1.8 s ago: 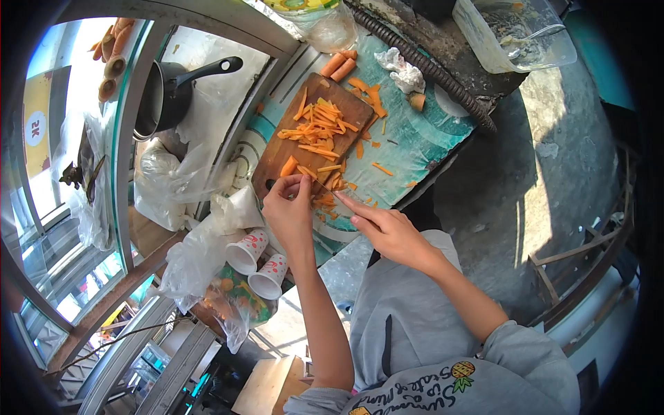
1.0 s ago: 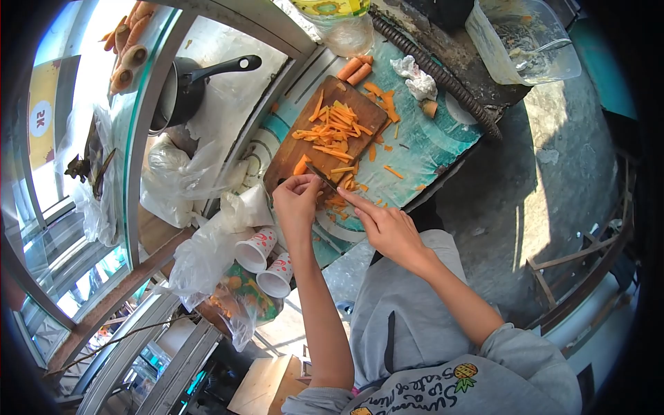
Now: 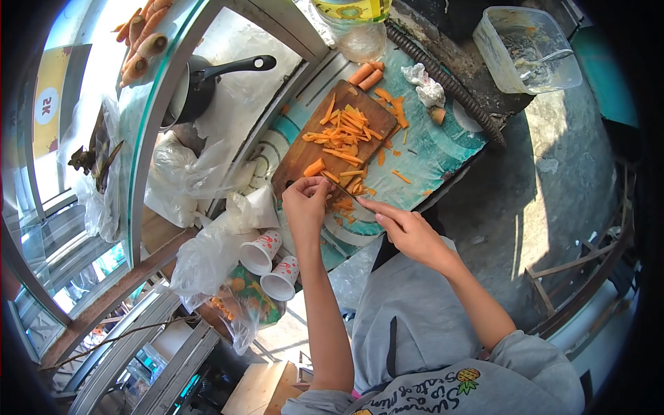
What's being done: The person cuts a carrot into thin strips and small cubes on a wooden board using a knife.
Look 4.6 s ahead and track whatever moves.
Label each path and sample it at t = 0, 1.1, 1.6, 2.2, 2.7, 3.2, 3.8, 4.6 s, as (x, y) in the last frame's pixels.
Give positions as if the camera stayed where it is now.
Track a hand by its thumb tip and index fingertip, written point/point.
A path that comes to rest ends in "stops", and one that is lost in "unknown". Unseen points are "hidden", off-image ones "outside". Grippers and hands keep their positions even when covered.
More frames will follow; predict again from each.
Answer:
small kitchen knife: (352, 196) (350, 197) (331, 180) (353, 178) (348, 199) (348, 195) (332, 181) (349, 197)
right hand: (378, 217)/(362, 197) (375, 218)/(361, 203) (355, 204)/(343, 184) (372, 206)/(360, 182) (370, 218)/(357, 206) (367, 214)/(355, 200) (350, 206)/(340, 186) (367, 218)/(357, 203)

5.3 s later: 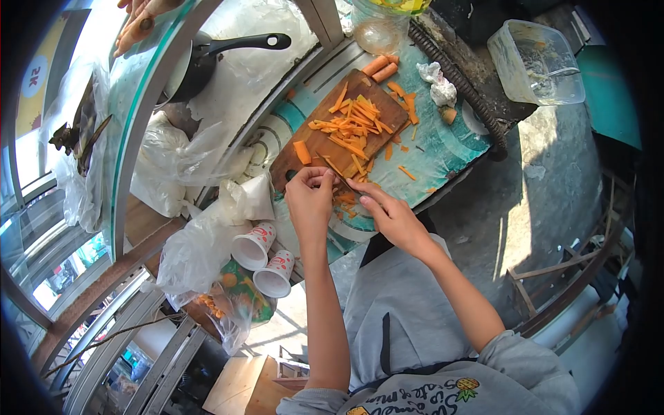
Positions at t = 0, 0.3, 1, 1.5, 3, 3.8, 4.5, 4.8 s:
small kitchen knife: (345, 179) (334, 166) (353, 190) (351, 187) (351, 185) (352, 166) (350, 162) (355, 162)
left hand: (328, 171)/(327, 173) (328, 170)/(326, 172) (329, 170)/(329, 172) (329, 170)/(328, 172) (328, 175)/(325, 178) (325, 174)/(324, 178) (300, 175)/(294, 173) (300, 171)/(291, 169)
right hand: (363, 199)/(352, 182) (353, 191)/(344, 173) (372, 212)/(358, 197) (369, 209)/(359, 191) (373, 205)/(363, 190) (378, 190)/(362, 168) (372, 182)/(357, 163) (376, 183)/(362, 164)

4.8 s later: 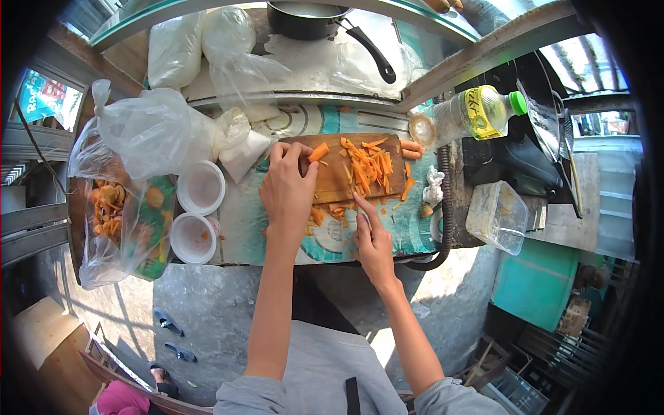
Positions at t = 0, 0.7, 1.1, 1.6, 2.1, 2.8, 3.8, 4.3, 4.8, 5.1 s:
small kitchen knife: (354, 192) (355, 197) (335, 204) (334, 198) (335, 203) (331, 195) (337, 213) (330, 184) (332, 211) (327, 187)
thick carrot chunk: (317, 154) (326, 167) (321, 187) (322, 187) (317, 192) stops
left hand: (312, 163)/(305, 155) (319, 175)/(310, 170) (321, 202)/(311, 194) (321, 196)/(313, 197) stops
right hand: (358, 218)/(356, 197) (362, 221)/(357, 202) (349, 234)/(343, 209) (348, 226)/(341, 204) (351, 230)/(344, 209) (348, 216)/(341, 196) (352, 237)/(345, 216) (345, 213)/(340, 191) (346, 233)/(339, 213) (341, 214)/(336, 193)

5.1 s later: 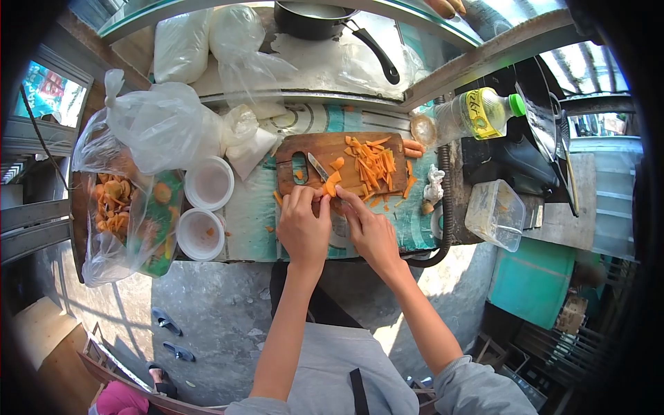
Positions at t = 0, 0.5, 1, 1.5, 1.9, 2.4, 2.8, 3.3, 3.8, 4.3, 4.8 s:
small kitchen knife: (332, 184) (342, 212) (335, 194) (351, 196) (347, 216) (333, 189) (339, 200) (358, 198) (342, 208) (331, 180) (343, 210)
right hand: (346, 211)/(342, 190) (353, 230)/(347, 214) (349, 215)/(344, 198) (362, 221)/(358, 204) (356, 235)/(350, 218) (348, 215)/(343, 197) (354, 220)/(349, 206) (365, 219)/(361, 202) (354, 226)/(348, 209) (344, 200)/(341, 185) (353, 228)/(349, 212)

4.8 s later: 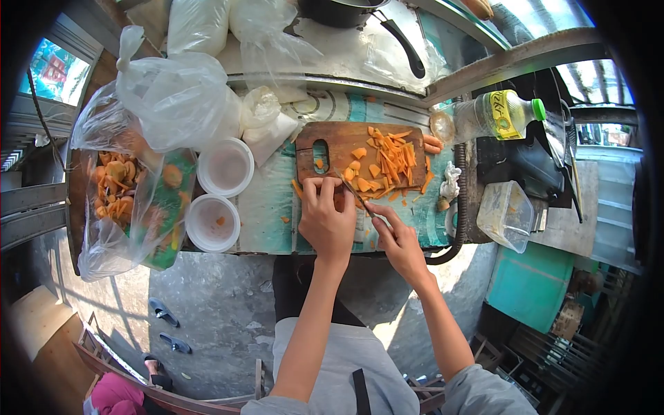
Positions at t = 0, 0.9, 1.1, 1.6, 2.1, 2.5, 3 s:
small kitchen knife: (363, 202) (352, 173) (367, 180) (361, 186) (362, 186) (387, 182) (389, 183)
left hand: (343, 189)/(337, 185) (348, 183)/(341, 178) (349, 185)/(340, 177) (349, 186)/(338, 181) (345, 183)/(337, 173) (363, 172)/(357, 153) (361, 162)/(352, 154)
right hand: (373, 222)/(368, 206) (360, 193)/(358, 175) (375, 205)/(373, 188) (371, 203)/(361, 187) (367, 198)/(357, 182) (393, 190)/(382, 176) (395, 191)/(382, 179)

